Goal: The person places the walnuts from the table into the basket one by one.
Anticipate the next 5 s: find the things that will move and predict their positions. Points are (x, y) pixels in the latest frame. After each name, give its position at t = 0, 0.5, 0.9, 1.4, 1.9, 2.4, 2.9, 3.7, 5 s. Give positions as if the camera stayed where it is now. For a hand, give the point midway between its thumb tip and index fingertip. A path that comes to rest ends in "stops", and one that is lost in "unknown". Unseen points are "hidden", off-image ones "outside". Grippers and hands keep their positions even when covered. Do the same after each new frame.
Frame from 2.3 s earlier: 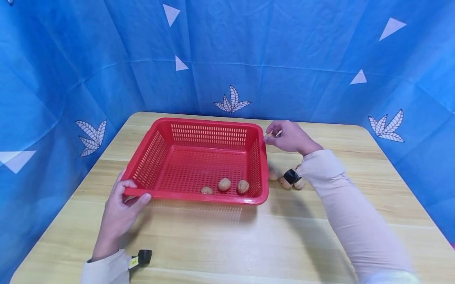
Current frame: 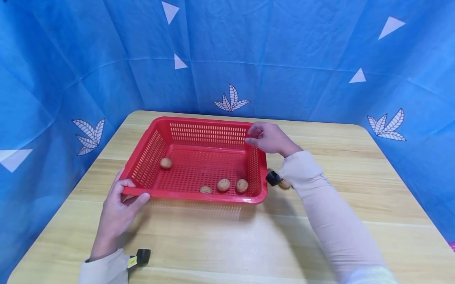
light brown walnut: (301, 167) (301, 167) (301, 167) (301, 167) (300, 168) (300, 165) (301, 154) (288, 136) (251, 135)
right hand: (245, 139) (267, 140) (283, 149) (294, 158) (295, 163) (296, 162) (295, 152) (283, 138) (245, 134)

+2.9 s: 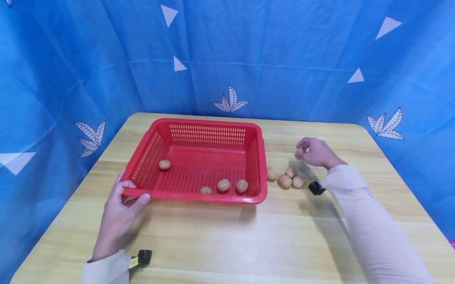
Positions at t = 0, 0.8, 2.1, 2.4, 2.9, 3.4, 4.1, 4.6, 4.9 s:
light brown walnut: (299, 154) (286, 137) (250, 136) (245, 136) (240, 138) (215, 168) stops
right hand: (294, 152) (282, 138) (244, 135) (239, 135) (232, 138) (234, 137) (257, 136) (272, 147) (279, 155)

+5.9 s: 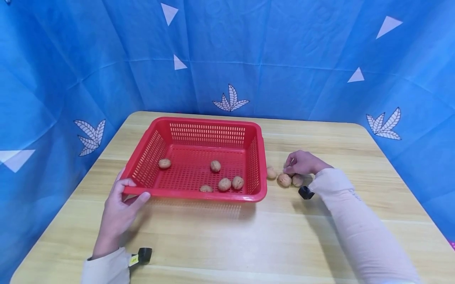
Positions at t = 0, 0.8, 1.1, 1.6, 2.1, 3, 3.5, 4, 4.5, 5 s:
light brown walnut: (289, 170) (287, 167) (288, 163) (288, 157) (288, 148) (279, 138) (271, 134) (258, 134) (248, 136) (239, 137)
right hand: (284, 170) (282, 165) (283, 162) (282, 157) (282, 148) (273, 138) (265, 134) (252, 135) (241, 136) (232, 138)

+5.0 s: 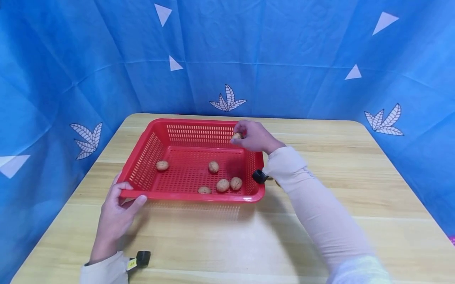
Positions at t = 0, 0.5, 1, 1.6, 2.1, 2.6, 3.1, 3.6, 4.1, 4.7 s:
light brown walnut: (237, 137) (212, 186) stops
light brown walnut: (269, 172) (269, 172) (269, 172) (269, 172) (269, 172) (270, 171) (271, 167) (275, 157) (277, 146) (271, 136)
right hand: (230, 138) (226, 140) (238, 137) (259, 140) (265, 153) (264, 172) (266, 168) (270, 157) (268, 146) (263, 136)

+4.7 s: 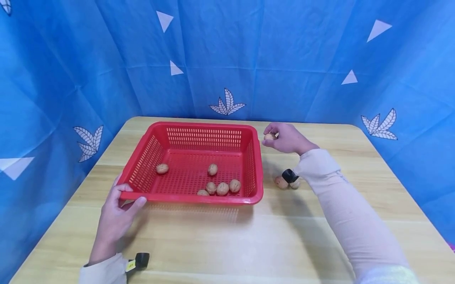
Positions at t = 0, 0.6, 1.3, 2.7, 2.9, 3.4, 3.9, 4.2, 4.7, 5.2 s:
light brown walnut: (269, 139) (257, 138) (237, 141) (220, 176) stops
light brown walnut: (294, 183) (294, 183) (294, 183) (294, 183) (294, 183) (294, 183) (294, 182) (295, 179) (295, 169) (290, 156)
right hand: (261, 139) (249, 137) (229, 143) (250, 144) (263, 148) (284, 161) (288, 180) (290, 178) (290, 168) (285, 154)

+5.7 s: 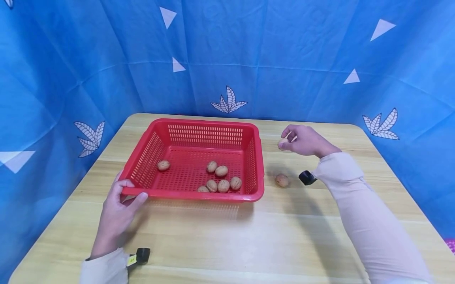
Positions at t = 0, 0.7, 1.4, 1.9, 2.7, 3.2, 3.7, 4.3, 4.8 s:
light brown walnut: (283, 144) (268, 139) (251, 141) (241, 142) (232, 155) stops
right hand: (279, 143) (264, 139) (245, 140) (235, 142) (228, 144) (241, 141) (265, 147) (273, 166) (274, 175)

